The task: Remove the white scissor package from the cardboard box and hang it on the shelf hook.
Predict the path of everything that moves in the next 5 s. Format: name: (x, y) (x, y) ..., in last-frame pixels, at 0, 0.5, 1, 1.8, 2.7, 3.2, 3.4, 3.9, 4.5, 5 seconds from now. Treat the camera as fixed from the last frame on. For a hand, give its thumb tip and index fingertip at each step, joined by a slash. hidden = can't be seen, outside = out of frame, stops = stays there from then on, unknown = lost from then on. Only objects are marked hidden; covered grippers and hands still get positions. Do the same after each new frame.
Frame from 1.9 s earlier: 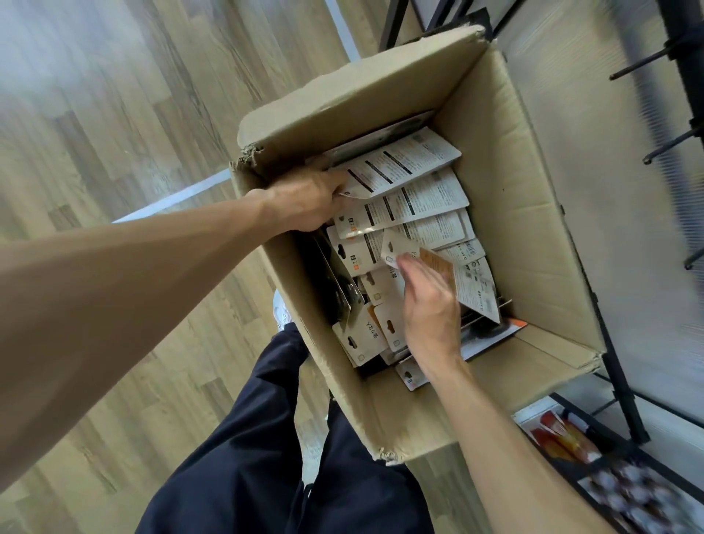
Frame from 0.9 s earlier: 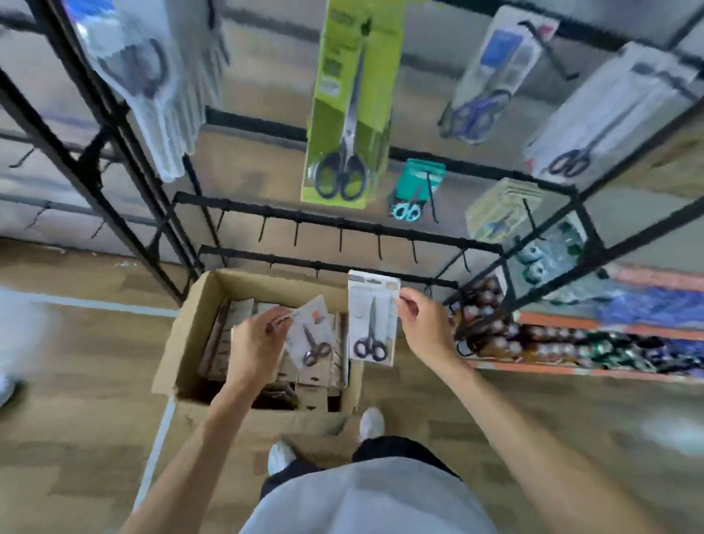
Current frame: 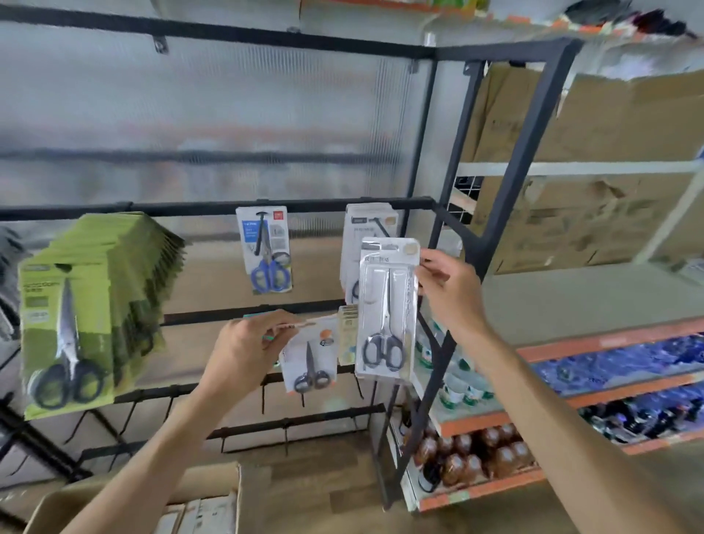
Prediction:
white scissor package with grey label: (387, 309) (407, 301) (431, 304) (377, 305) (380, 320) (417, 298) (414, 300) (381, 255) (407, 235) (407, 235)
white scissor package with orange stripe: (309, 355) (313, 338) (328, 334) (339, 373) (322, 365) (346, 333) (350, 335) (356, 316) (366, 331) (396, 305)
left hand: (291, 333)/(298, 324) (297, 318)/(304, 307) (316, 310)/(323, 301) (322, 332)/(331, 315) (314, 322)/(315, 295) (339, 292)/(341, 283) (343, 295)/(347, 288) (355, 278)/(363, 270) (364, 290)/(368, 285) (364, 289)/(362, 246)
right hand: (418, 268)/(410, 253) (418, 262)/(414, 247) (429, 255)/(424, 241) (379, 301)/(371, 297) (361, 275)/(359, 274) (411, 239)/(410, 240) (408, 239)/(407, 240) (385, 208)/(388, 216) (404, 284)/(395, 278) (421, 245)/(417, 245)

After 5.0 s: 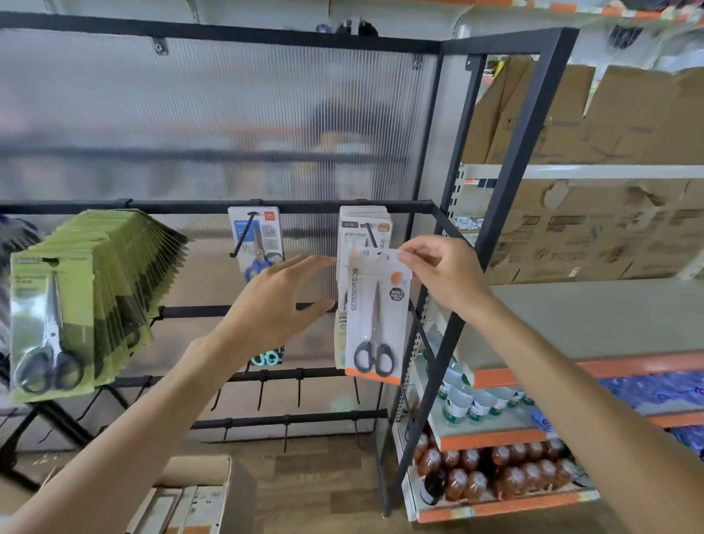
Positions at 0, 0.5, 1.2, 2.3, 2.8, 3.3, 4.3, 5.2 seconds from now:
white scissor package with orange stripe: (377, 315) (365, 275) (352, 252) stops
white scissor package with grey label: hidden hidden hidden hidden (162, 516) (162, 516) outside (109, 495)
white scissor package with orange stripe: hidden hidden hidden (76, 531) outside outside outside outside
left hand: (332, 298)/(335, 253) (319, 321)/(323, 285) outside outside unknown
right hand: (402, 254)/(398, 254) (383, 222)/(391, 229) outside/(242, 503) outside outside outside outside (71, 472)/(85, 469)

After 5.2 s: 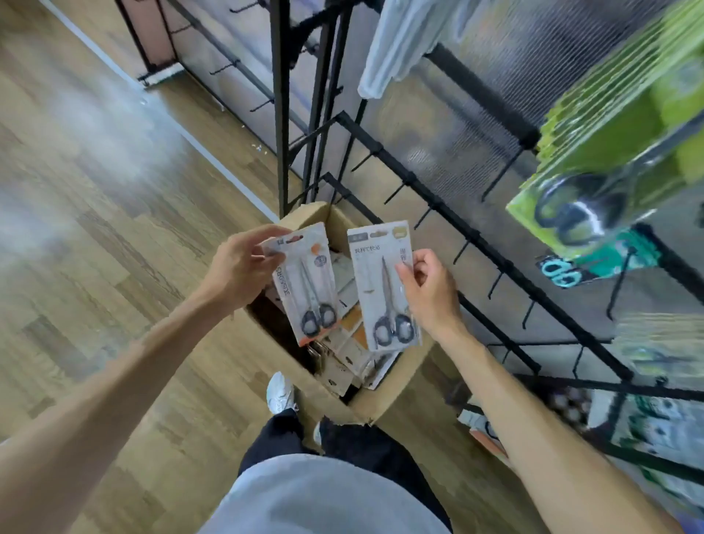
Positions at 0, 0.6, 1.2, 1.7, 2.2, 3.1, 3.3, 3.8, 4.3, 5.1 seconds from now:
white scissor package with grey label: (385, 286) (587, 399) outside outside outside outside outside outside outside outside
white scissor package with orange stripe: (305, 283) (481, 347) outside outside outside outside outside (699, 368) (668, 356) (666, 366)
left hand: (280, 253)/(294, 237) (517, 327)/(544, 323) outside outside outside outside outside outside outside outside
right hand: (399, 261)/(406, 266) (650, 398)/(649, 401) outside outside outside outside outside outside outside outside

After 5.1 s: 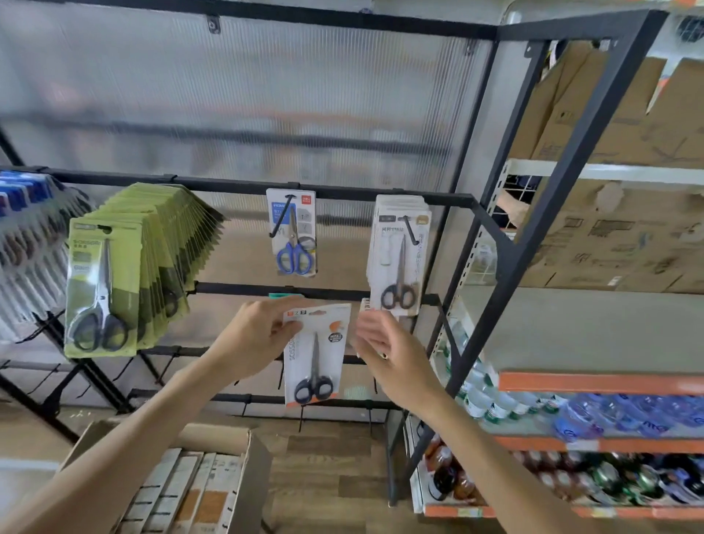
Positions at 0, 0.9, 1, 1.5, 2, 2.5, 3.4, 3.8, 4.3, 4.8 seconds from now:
white scissor package with orange stripe: (316, 355) (405, 316) (399, 306) (392, 261) stops
left hand: (296, 323)/(313, 299) (354, 312)/(372, 272) (353, 313)/(370, 273) (339, 320)/(352, 279) (275, 391)/(283, 351) (76, 527)/(83, 485) outside unknown
right hand: (351, 341)/(355, 320) (430, 262)/(428, 271) (422, 254)/(422, 264) (413, 239)/(422, 251) (358, 330)/(370, 313) (167, 461)/(176, 420) outside/(155, 508) outside/(138, 532) outside outside

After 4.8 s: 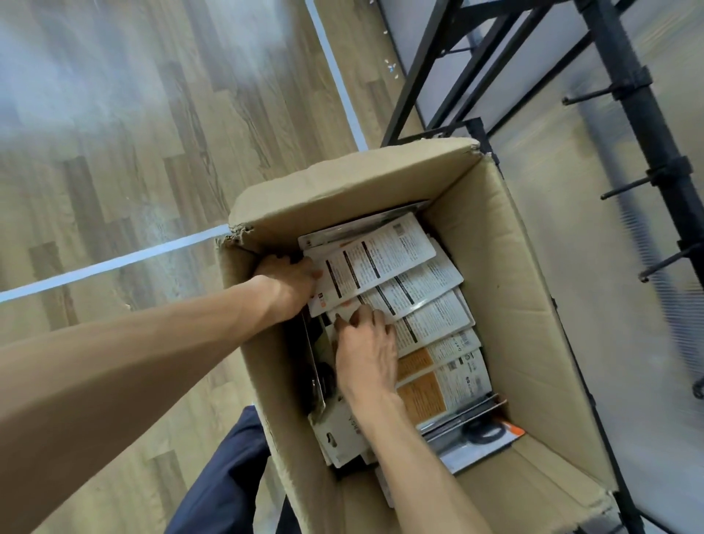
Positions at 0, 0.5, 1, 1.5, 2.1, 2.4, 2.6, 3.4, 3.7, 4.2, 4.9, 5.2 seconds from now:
white scissor package with orange stripe: (409, 286) (415, 319) hidden hidden hidden hidden hidden hidden hidden hidden hidden hidden
white scissor package with orange stripe: (371, 262) (384, 278) (344, 307) hidden hidden hidden hidden hidden hidden hidden hidden hidden
left hand: (310, 289)/(317, 275) (326, 310)/(335, 307) (288, 246)/(348, 186) unknown
right hand: (345, 338)/(341, 328) (372, 382)/(380, 364) (603, 398)/(597, 406) unknown

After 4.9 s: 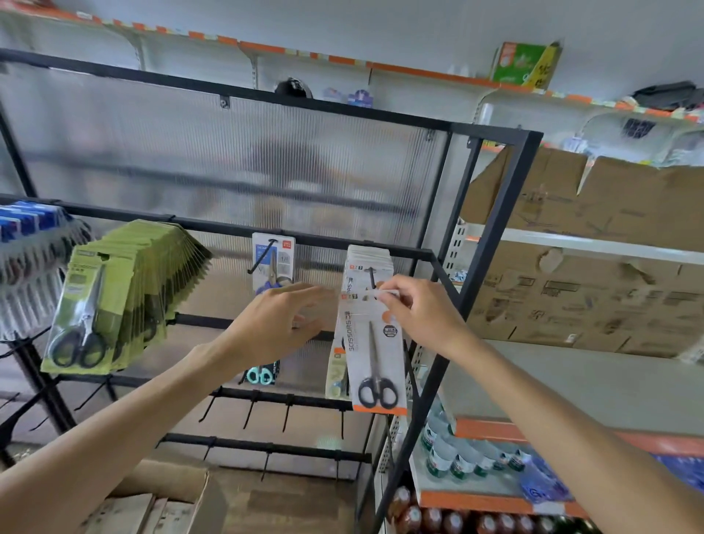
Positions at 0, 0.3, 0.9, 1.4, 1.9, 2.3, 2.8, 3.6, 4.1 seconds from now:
white scissor package with orange stripe: (374, 352) (374, 336) (365, 311) (351, 305) hidden hidden hidden hidden hidden
white scissor package with orange stripe: (127, 514) (127, 514) (127, 514) (127, 514) (127, 514) (127, 514) outside outside outside
left hand: (323, 321)/(338, 288) (322, 320)/(339, 291) (265, 357)/(285, 325) (149, 486)/(172, 437) outside outside outside outside outside
right hand: (380, 293)/(379, 298) (385, 279)/(383, 286) (381, 280)/(394, 276) (243, 450)/(250, 406) outside/(90, 514) outside outside outside outside

